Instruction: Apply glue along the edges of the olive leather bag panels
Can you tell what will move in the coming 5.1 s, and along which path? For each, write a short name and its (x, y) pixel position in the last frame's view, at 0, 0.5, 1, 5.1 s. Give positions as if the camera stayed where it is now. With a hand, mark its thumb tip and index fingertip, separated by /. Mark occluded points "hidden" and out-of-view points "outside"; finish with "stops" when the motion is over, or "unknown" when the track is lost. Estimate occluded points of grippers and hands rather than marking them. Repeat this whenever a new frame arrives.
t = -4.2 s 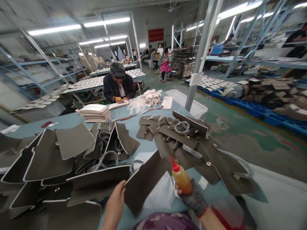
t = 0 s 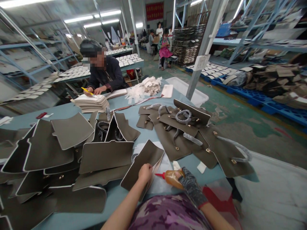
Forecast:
amber glue bottle with red nozzle: (173, 178) (169, 187) (167, 189) (178, 166)
olive leather bag panel: (142, 166) (142, 166) (143, 166) (61, 138)
olive leather bag panel: (146, 119) (146, 119) (146, 119) (144, 167)
left hand: (151, 169)/(153, 169) (151, 169)/(153, 169) (151, 169)/(153, 169) (157, 179)/(155, 173)
right hand: (177, 172)/(179, 172) (173, 178)/(175, 176) (170, 180)/(172, 181) (182, 163)/(177, 166)

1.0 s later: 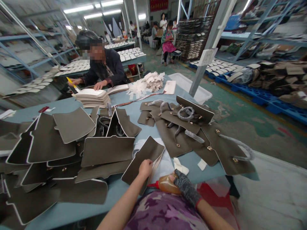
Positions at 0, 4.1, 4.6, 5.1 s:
amber glue bottle with red nozzle: (167, 185) (179, 163) (187, 170) (181, 163)
olive leather bag panel: (143, 162) (62, 132) stops
olive leather bag panel: (147, 116) (144, 163) stops
left hand: (151, 165)/(153, 165) (157, 175)/(156, 169) (155, 165)/(156, 167) (155, 164)/(156, 167)
right hand: (170, 176)/(173, 177) (183, 160)/(177, 163) (193, 162)/(193, 165) (186, 159)/(187, 160)

